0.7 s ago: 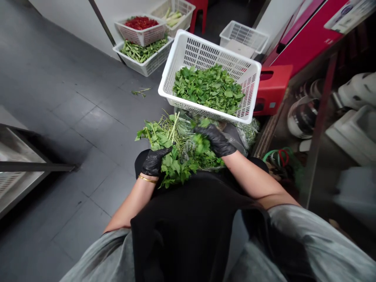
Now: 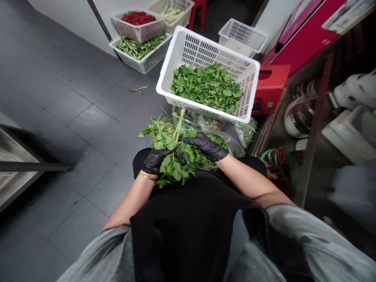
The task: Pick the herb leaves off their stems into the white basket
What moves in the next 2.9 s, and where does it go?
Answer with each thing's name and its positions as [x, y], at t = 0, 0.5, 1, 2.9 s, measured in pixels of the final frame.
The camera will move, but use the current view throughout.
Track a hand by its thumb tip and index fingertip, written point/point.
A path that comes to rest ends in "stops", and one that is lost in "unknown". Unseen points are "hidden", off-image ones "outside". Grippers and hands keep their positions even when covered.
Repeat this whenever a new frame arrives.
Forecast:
bunch of leafy green herb stems: [170, 153] [168, 152] [173, 153] [146, 140]
left hand: [175, 149]/[170, 144] [174, 153]/[167, 148] [178, 151]/[171, 148] [152, 131]/[150, 129]
right hand: [183, 138]/[180, 138] [183, 130]/[182, 131] [182, 129]/[176, 132] unknown

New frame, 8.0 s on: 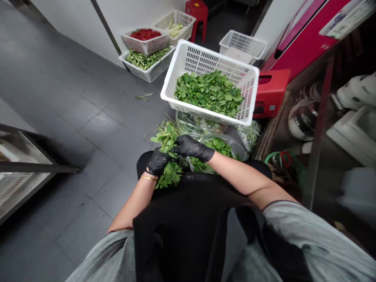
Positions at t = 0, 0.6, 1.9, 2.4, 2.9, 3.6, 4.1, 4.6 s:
bunch of leafy green herb stems: [167, 155] [166, 151] [159, 148] [158, 157] [161, 153] [161, 158] [161, 149] [162, 149]
left hand: [174, 153]/[169, 151] [172, 149]/[169, 148] [165, 144]/[160, 139] [165, 146]/[163, 146] [167, 148]/[164, 147] [170, 151]/[169, 149] [169, 139]/[170, 140] [170, 142]/[169, 142]
right hand: [169, 149]/[178, 148] [191, 119]/[196, 124] [178, 121]/[181, 123] [176, 120]/[179, 122] [177, 116]/[180, 118] [180, 139]/[181, 138] [195, 95]/[198, 88] [184, 109]/[184, 111]

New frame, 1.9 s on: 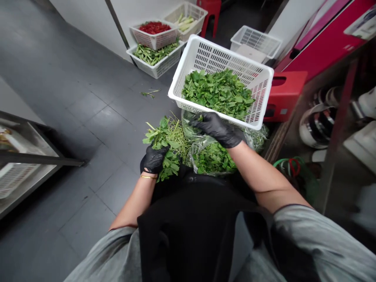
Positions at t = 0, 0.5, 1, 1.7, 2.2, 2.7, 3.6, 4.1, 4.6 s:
bunch of leafy green herb stems: [164, 150] [163, 159] [166, 154] [167, 160] [167, 151] [168, 151] [169, 160] [172, 161] [169, 152]
left hand: [171, 146]/[165, 140] [171, 148]/[169, 148] [173, 149]/[170, 149] [176, 153]/[175, 151] [176, 140]/[176, 142] [176, 144]/[175, 144] [175, 145]/[177, 144] [173, 146]/[175, 147] [176, 144]/[171, 143]
right hand: [186, 123]/[188, 124] [184, 122]/[186, 123] [185, 117]/[188, 119] [188, 143]/[188, 141] [205, 96]/[208, 88] [194, 110]/[193, 112] [186, 134]/[185, 133] [184, 143]/[185, 145] [172, 148]/[180, 151]

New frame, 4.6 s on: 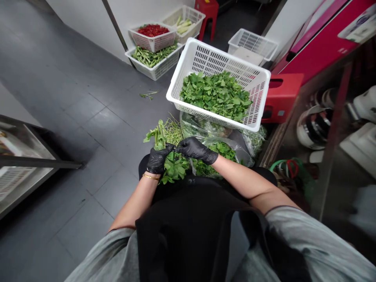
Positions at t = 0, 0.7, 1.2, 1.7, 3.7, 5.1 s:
bunch of leafy green herb stems: [168, 154] [171, 158] [175, 165] [170, 159] [171, 159] [168, 160]
left hand: [174, 146]/[169, 145] [175, 148]/[176, 144] [185, 160]/[183, 154] [186, 163]/[180, 157] [177, 154]/[176, 152] unknown
right hand: [171, 151]/[179, 154] [174, 138]/[177, 143] [183, 126]/[183, 130] [183, 155]/[182, 151] [177, 140]/[174, 140] [186, 146]/[179, 143]

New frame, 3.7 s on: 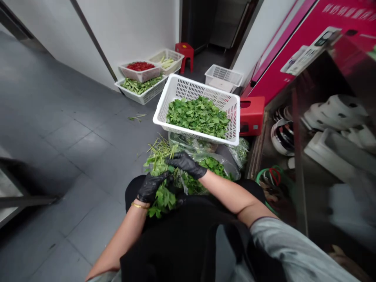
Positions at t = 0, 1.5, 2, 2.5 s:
right hand: [165, 161]/[163, 161] [173, 166]/[167, 163] [214, 128]/[205, 136] [165, 183]/[171, 186]

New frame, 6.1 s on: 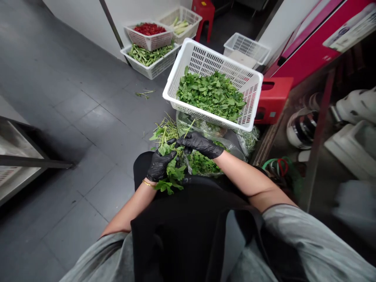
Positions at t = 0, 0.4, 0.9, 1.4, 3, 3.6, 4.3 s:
bunch of leafy green herb stems: [167, 159] [161, 164] [170, 158] [163, 156] [175, 167] [171, 164] [176, 163]
left hand: [180, 153]/[175, 143] [171, 153]/[167, 139] [183, 154]/[179, 149] [170, 141]/[169, 143] [181, 158]/[179, 143] [177, 160]/[174, 156] [183, 160]/[179, 159]
right hand: [176, 142]/[179, 147] [189, 138]/[192, 138] [178, 165]/[187, 161] [200, 104]/[193, 112] [180, 150]/[184, 151] [188, 153]/[189, 149] [183, 156]/[185, 154]

